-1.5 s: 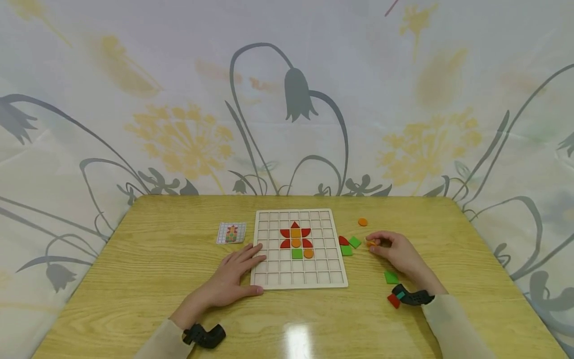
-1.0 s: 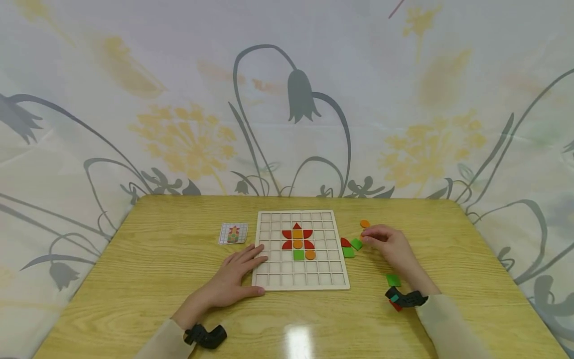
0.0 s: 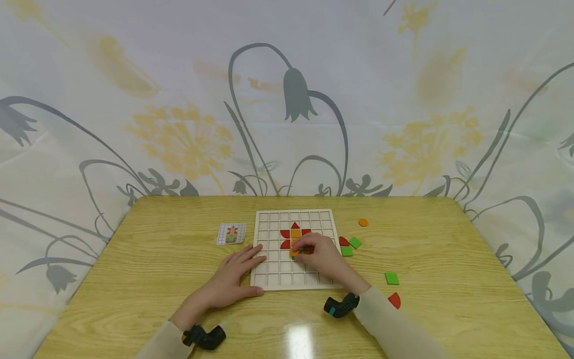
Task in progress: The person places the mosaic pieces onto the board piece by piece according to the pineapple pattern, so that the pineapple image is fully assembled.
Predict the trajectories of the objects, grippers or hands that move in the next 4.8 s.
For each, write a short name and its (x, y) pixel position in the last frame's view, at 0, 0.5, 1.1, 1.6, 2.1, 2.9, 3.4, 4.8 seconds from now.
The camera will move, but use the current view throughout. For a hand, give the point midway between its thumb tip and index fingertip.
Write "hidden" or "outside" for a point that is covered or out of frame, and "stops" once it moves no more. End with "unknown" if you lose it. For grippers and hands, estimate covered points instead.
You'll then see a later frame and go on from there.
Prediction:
right hand: (295, 253) (288, 258) (286, 257) (287, 255) (315, 237) (356, 243) (356, 245) (367, 230)

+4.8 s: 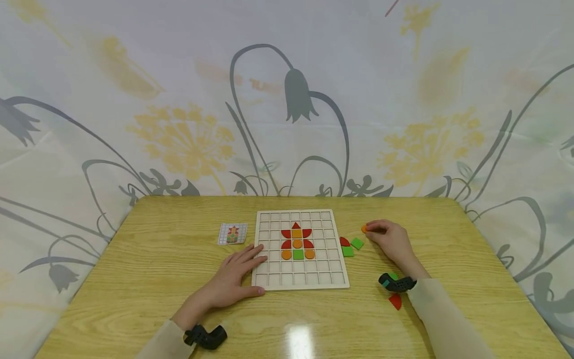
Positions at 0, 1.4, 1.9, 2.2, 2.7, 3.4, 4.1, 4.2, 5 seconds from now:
orange round mosaic piece: (364, 228) (339, 234) (307, 254) (301, 259) (298, 263) stops
right hand: (368, 230) (339, 234) (311, 254) (303, 260) (302, 263) (301, 267) (300, 266) (300, 266) (349, 238)

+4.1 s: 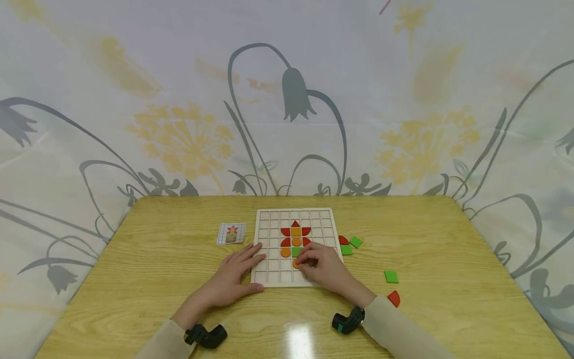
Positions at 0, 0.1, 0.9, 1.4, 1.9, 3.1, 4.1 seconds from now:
green square mosaic piece: (356, 241) (356, 241) (355, 242) (354, 242) (354, 242) (360, 243) (330, 250)
right hand: (299, 265) (299, 264) (348, 236) (356, 238) (356, 242) (357, 242) (331, 249)

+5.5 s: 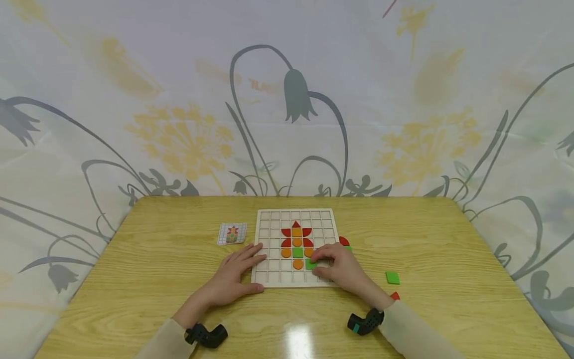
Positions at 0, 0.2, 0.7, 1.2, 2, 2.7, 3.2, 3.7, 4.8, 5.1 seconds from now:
green square mosaic piece: (347, 250) (347, 250) (347, 250) (347, 250) (347, 250) (347, 253) (348, 255) (345, 251) (291, 261) (287, 263)
right hand: (313, 266) (313, 266) (312, 267) (322, 255) (350, 249) (349, 251) (348, 253) (343, 252) (292, 261) (288, 263)

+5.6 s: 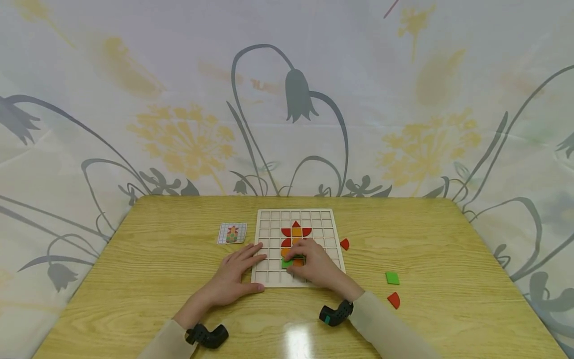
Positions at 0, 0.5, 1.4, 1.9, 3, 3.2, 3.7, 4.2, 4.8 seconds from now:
green square mosaic piece: (392, 278) (392, 278) (392, 278) (392, 278) (392, 278) (390, 274) (389, 274) (386, 271) (362, 263)
right hand: (288, 265) (287, 267) (309, 243) (361, 247) (384, 272) (384, 271) (386, 272) (380, 269) (358, 263)

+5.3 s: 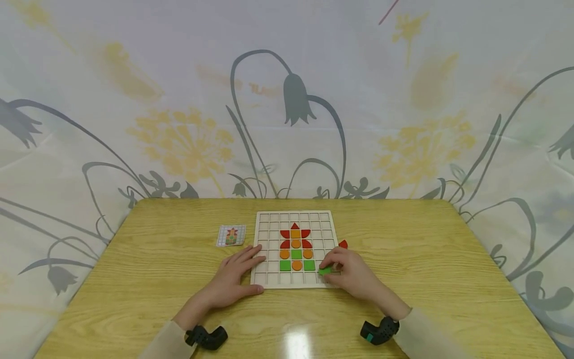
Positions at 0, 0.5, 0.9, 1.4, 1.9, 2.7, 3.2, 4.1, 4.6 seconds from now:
green square mosaic piece: (325, 271) (302, 279) stops
right hand: (323, 273) (302, 280) (298, 282) (298, 281) (299, 278) (336, 250) (346, 242) (346, 247) (348, 247)

